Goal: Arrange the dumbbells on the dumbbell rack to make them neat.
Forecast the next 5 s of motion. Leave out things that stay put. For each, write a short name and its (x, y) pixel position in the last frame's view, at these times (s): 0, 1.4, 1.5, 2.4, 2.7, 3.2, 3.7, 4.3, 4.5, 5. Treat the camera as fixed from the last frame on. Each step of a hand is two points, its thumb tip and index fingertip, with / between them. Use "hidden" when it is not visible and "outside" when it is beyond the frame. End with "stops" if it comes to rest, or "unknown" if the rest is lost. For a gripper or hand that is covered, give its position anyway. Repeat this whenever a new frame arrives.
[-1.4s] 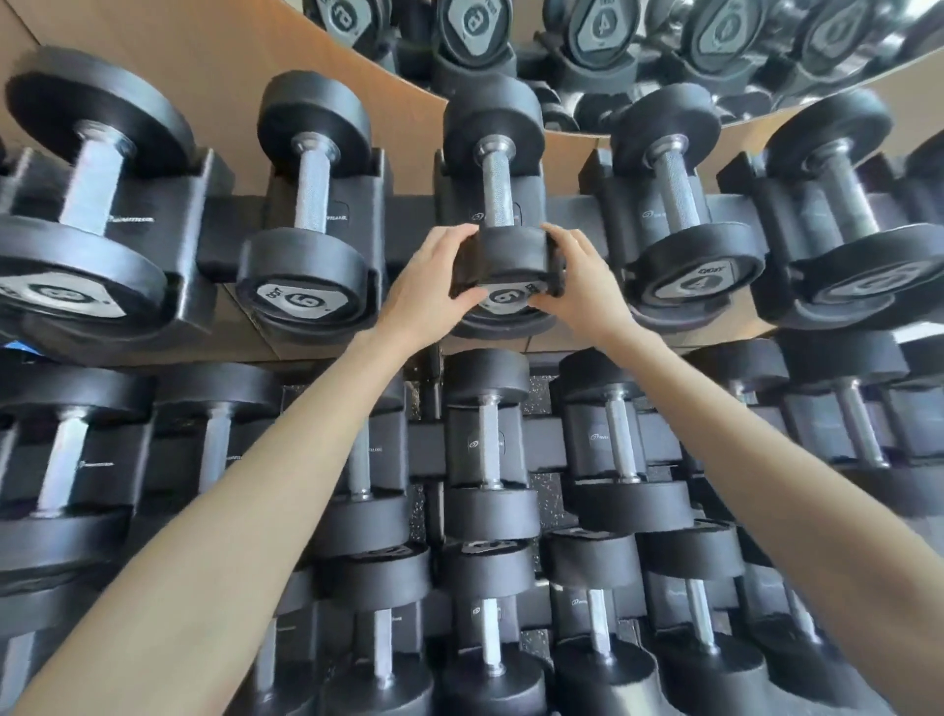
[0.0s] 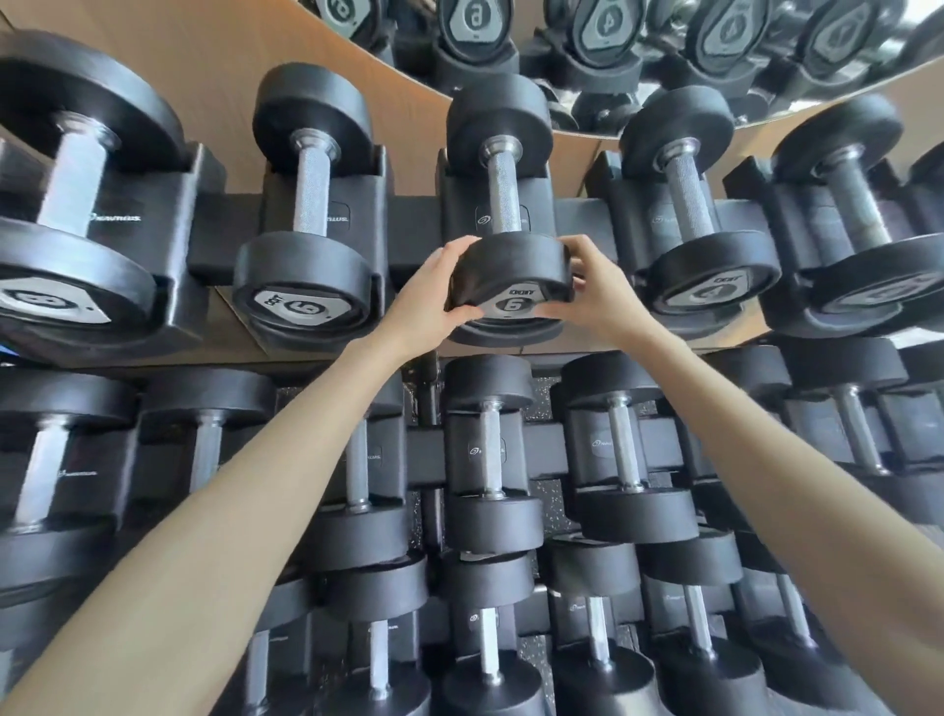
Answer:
small black dumbbell marked 6: (311, 193) (311, 193) (311, 193) (297, 195) (307, 192) (311, 192) (308, 194) (288, 191) (293, 191) (299, 194)
left hand: (483, 310)/(476, 240) (277, 446)/(263, 379) (253, 445)/(238, 376) (261, 341)/(233, 256) (285, 325)/(253, 243) (259, 304)/(261, 254) (287, 322)/(270, 258) (270, 325)/(240, 264) (287, 327)/(254, 272) (287, 325)/(261, 268)
right hand: (533, 319)/(549, 257) (434, 416)/(433, 350) (414, 427)/(414, 361) (327, 308)/(305, 241) (316, 287)/(299, 211) (333, 292)/(327, 229) (340, 297)/(339, 232) (330, 295)/(325, 231) (350, 287)/(336, 223) (346, 294)/(341, 228)

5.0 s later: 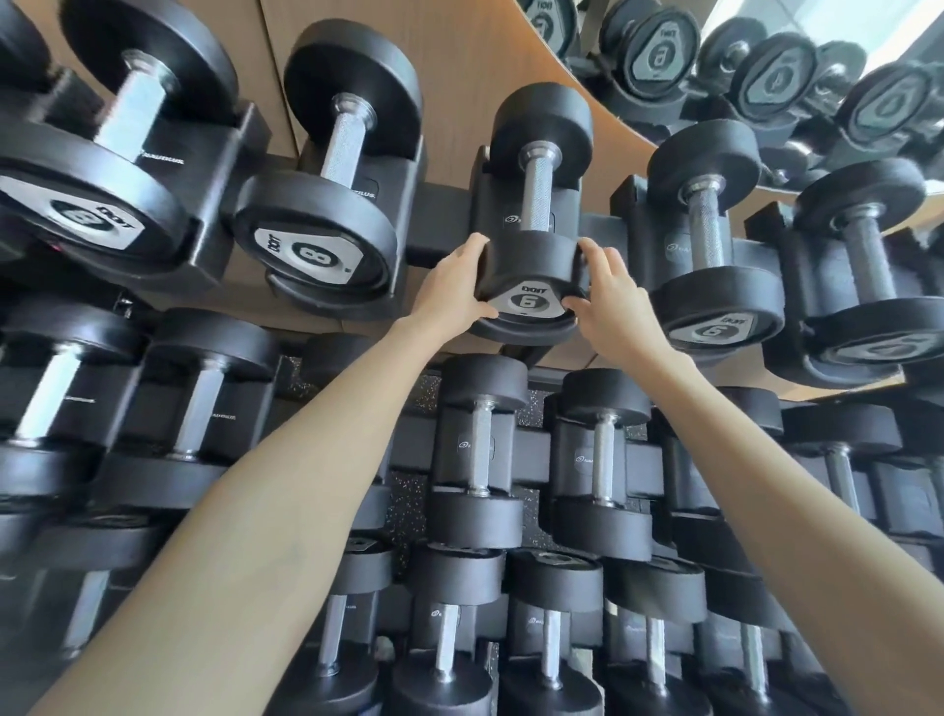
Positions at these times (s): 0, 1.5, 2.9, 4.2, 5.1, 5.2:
left hand: (496, 315)/(485, 259) (283, 277)/(259, 202) (296, 273)/(279, 210) (278, 253)/(260, 205) (48, 345)/(43, 278) (38, 337)/(34, 270)
right hand: (568, 296)/(580, 237) (302, 217)/(304, 151) (324, 234)/(321, 173) (342, 253)/(367, 204) (190, 328)/(191, 257) (178, 330)/(177, 260)

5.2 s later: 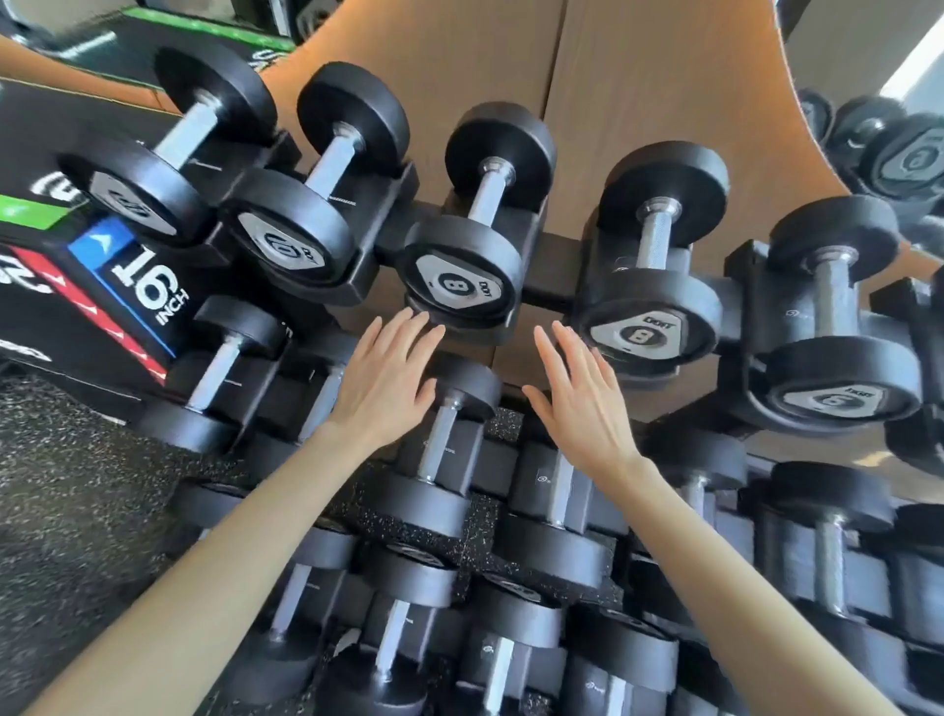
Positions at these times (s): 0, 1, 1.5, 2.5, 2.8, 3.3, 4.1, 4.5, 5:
left hand: (427, 379)/(433, 326) (431, 270)/(434, 205) (467, 262)/(467, 219) (428, 268)/(425, 244) (445, 261)/(443, 224) (433, 253)/(437, 225) (427, 273)/(429, 249) (441, 261)/(438, 242) (431, 259)/(428, 236)
right hand: (534, 388)/(546, 331) (479, 266)/(479, 205) (486, 306)/(516, 270) (472, 269)/(490, 223) (475, 284)/(506, 254) (471, 285)/(506, 252) (461, 275)/(490, 239) (484, 289)/(508, 248) (479, 286)/(495, 242)

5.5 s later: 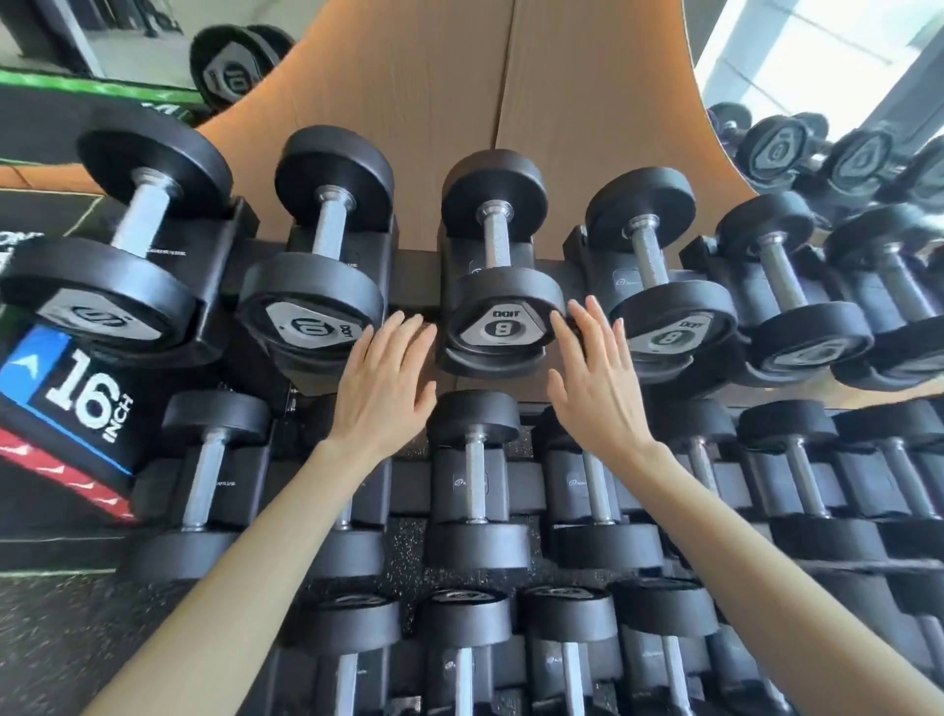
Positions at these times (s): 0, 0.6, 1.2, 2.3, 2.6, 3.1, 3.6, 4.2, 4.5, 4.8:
left hand: (426, 382)/(423, 329) (365, 525)/(351, 463) (264, 445)/(263, 383) (311, 309)/(304, 248) (288, 303)/(270, 254) (293, 306)/(271, 254) (313, 292)/(299, 250) (279, 303)/(270, 267) stops
right hand: (561, 371)/(564, 317) (503, 504)/(506, 450) (401, 445)/(408, 390) (353, 347)/(376, 305) (352, 329)/(362, 274) (335, 331)/(357, 276) (330, 342)/(361, 297) (323, 312)/(347, 276) (337, 310)/(359, 273) (323, 311)/(349, 261)

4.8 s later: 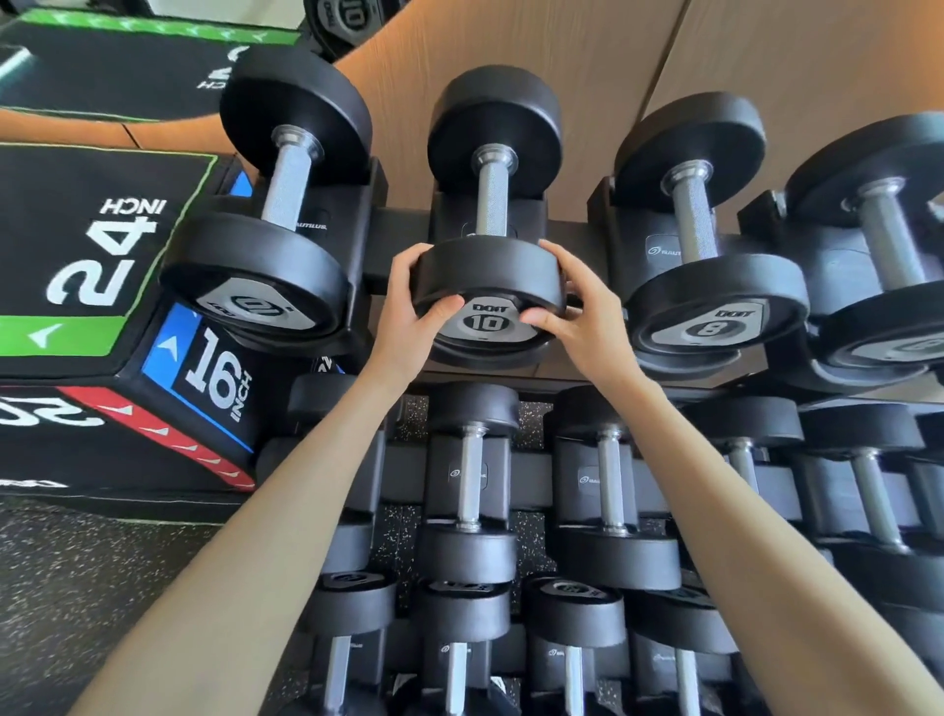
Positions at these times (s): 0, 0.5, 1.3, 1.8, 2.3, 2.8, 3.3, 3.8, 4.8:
left hand: (460, 299)/(439, 253) (453, 302)/(430, 259) (304, 397)/(276, 338) (206, 355)/(145, 284) (235, 314)/(202, 245) (227, 313)/(207, 240) (231, 316)/(208, 245) (248, 326)/(232, 275) (211, 282)/(200, 236)
right hand: (514, 308)/(540, 244) (512, 305)/(531, 239) (417, 361)/(446, 280) (286, 321)/(303, 237) (236, 275)/(271, 211) (274, 277)/(309, 236) (264, 289)/(307, 236) (224, 258)/(261, 226) (221, 266)/(263, 219)

